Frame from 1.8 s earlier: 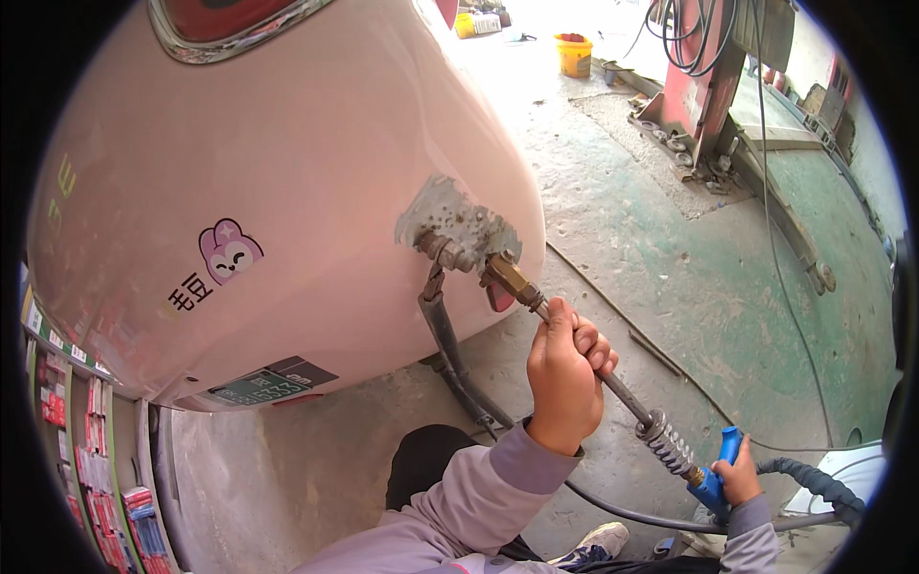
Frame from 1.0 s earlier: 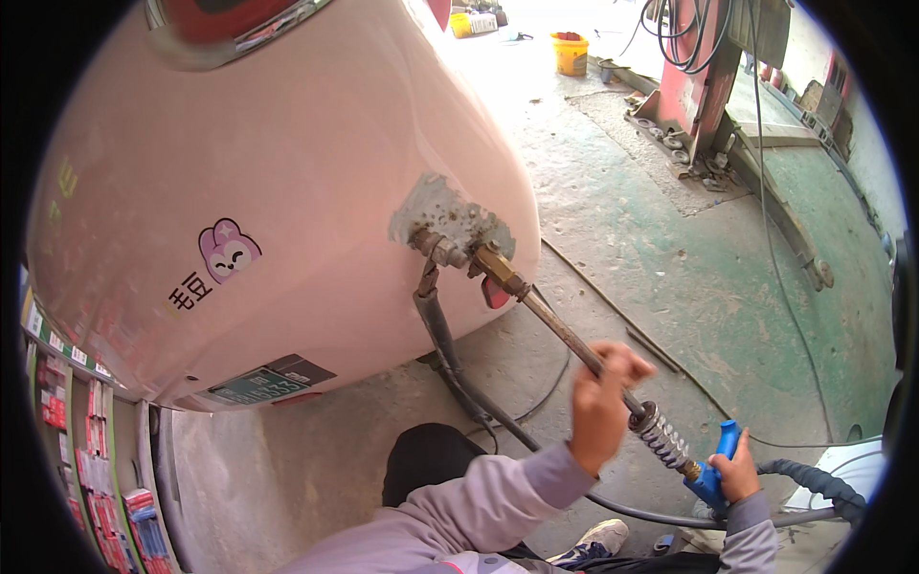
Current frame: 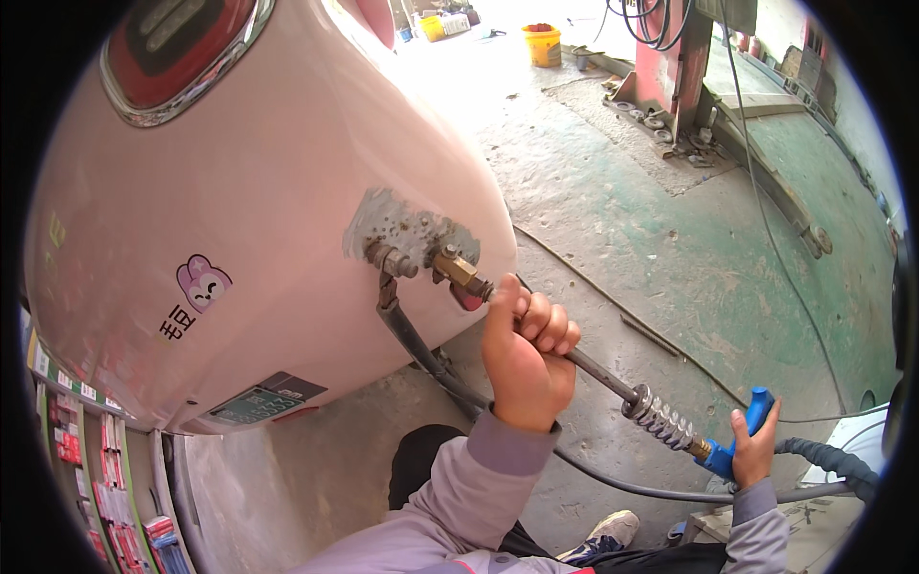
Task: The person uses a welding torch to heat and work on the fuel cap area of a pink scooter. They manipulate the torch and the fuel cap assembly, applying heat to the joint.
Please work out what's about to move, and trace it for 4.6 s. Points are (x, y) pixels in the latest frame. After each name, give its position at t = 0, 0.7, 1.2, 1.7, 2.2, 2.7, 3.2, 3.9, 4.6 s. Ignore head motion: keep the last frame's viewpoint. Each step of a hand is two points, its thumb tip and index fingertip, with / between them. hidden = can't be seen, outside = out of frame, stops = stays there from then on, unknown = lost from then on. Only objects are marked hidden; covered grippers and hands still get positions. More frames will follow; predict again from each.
slide-hammer welding gun with blue handle: (595, 370) (590, 375) (589, 374) (623, 396) (623, 403) (607, 397) (603, 398) (613, 388) (602, 387)
left hand: (499, 281)/(519, 318) (488, 273)/(510, 328) (496, 269)/(518, 322) (540, 299)/(560, 345) (547, 291)/(554, 343) (530, 284)/(538, 345) (524, 290)/(534, 346) (538, 285)/(548, 336) (529, 286)/(542, 327)
right hand: (739, 416)/(777, 397) (721, 425)/(757, 406) (729, 422)/(762, 402) (764, 420)/(794, 409) (753, 462)/(797, 433) (745, 469)/(782, 428) (750, 469)/(783, 426) (742, 463)/(781, 427) (752, 469)/(794, 426)

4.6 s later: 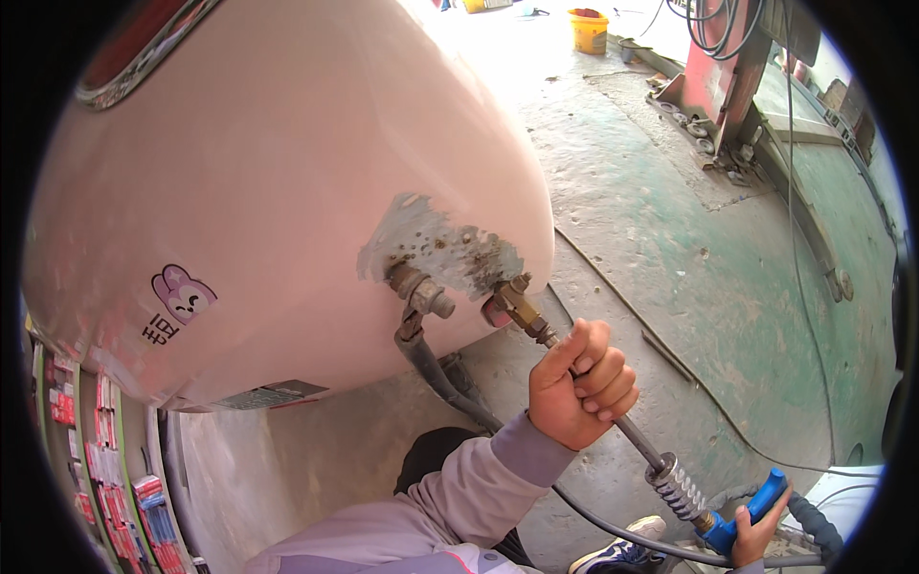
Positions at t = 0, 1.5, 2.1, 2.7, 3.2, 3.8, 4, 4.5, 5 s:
slide-hammer welding gun with blue handle: (622, 420) (614, 414) (611, 416) (611, 418) (612, 418) (623, 409) (624, 418) (633, 405) (633, 404)
left hand: (573, 318)/(580, 368) (553, 322)/(572, 369) (564, 332)/(578, 368) (581, 348)/(583, 367) (592, 364)/(581, 353) (598, 362)/(587, 349) (590, 360)/(584, 372) (607, 341)/(600, 350) (602, 337)/(596, 345)
right hand: (743, 515)/(790, 480) (744, 501)/(792, 481) (718, 503)/(757, 478) (722, 497)/(752, 475) (717, 500)/(748, 478) (741, 477)/(775, 460) (752, 479)/(791, 462) unknown

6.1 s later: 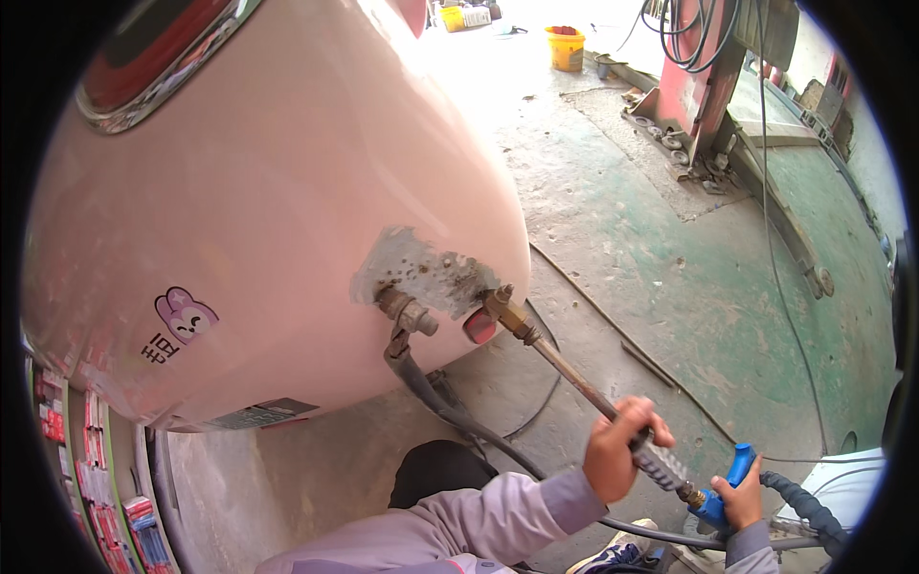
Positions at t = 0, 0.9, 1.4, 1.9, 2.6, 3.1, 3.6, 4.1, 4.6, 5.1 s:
slide-hammer welding gun with blue handle: (602, 405) (602, 402) (601, 408) (608, 408) (613, 395) (613, 390) (616, 386) (643, 378) (634, 374) (627, 375)
left hand: (633, 398)/(650, 417) (547, 317)/(545, 361) (546, 319)/(551, 363) (526, 317)/(550, 366) (542, 300)/(557, 335) (571, 307)/(560, 340) (587, 323)/(571, 340) (618, 328)/(601, 339) (609, 323)/(586, 324) (603, 328)/(578, 327)
right hand: (719, 482)/(763, 451) (737, 471)/(784, 453) (707, 473)/(734, 459) (715, 463)/(751, 447) (703, 448)/(721, 451) (712, 450)/(729, 442) (713, 466)/(724, 452) (735, 445)/(760, 426) (730, 452)/(754, 424) (724, 454)/(747, 425)

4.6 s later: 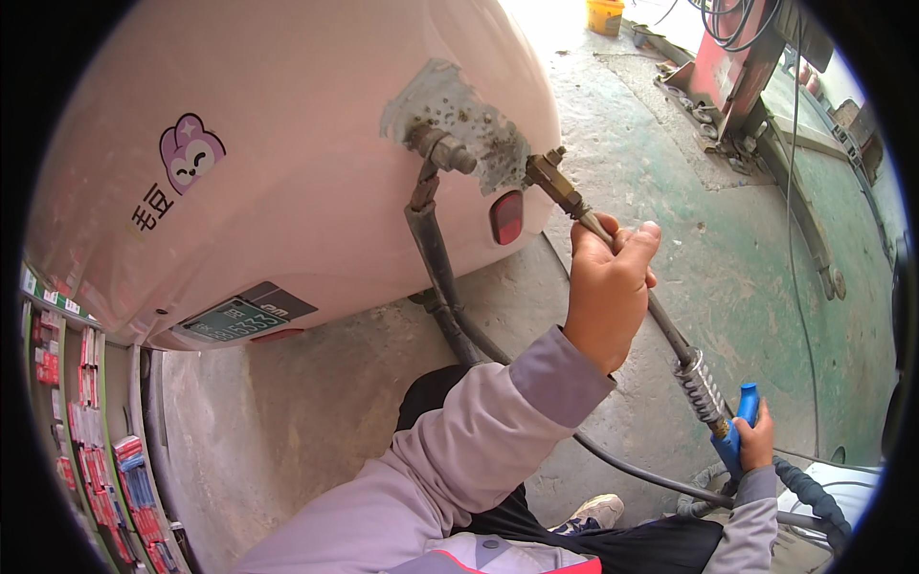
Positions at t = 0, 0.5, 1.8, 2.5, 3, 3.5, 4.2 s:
slide-hammer welding gun with blue handle: (656, 311) (649, 310) (626, 304) (639, 303) (632, 314) (640, 307) (636, 303)
left hand: (647, 224)/(622, 226) (642, 225)/(614, 225) (652, 261)/(672, 294) (586, 183)/(584, 244) (590, 202)/(592, 250) (636, 224)/(618, 233) (623, 214)/(604, 222)
right hand: (739, 421)/(763, 399) (733, 422)/(756, 398) (726, 426)/(752, 401) (755, 399)/(789, 392) (713, 424)/(729, 414) (725, 427)/(744, 400) (721, 429)/(735, 403)

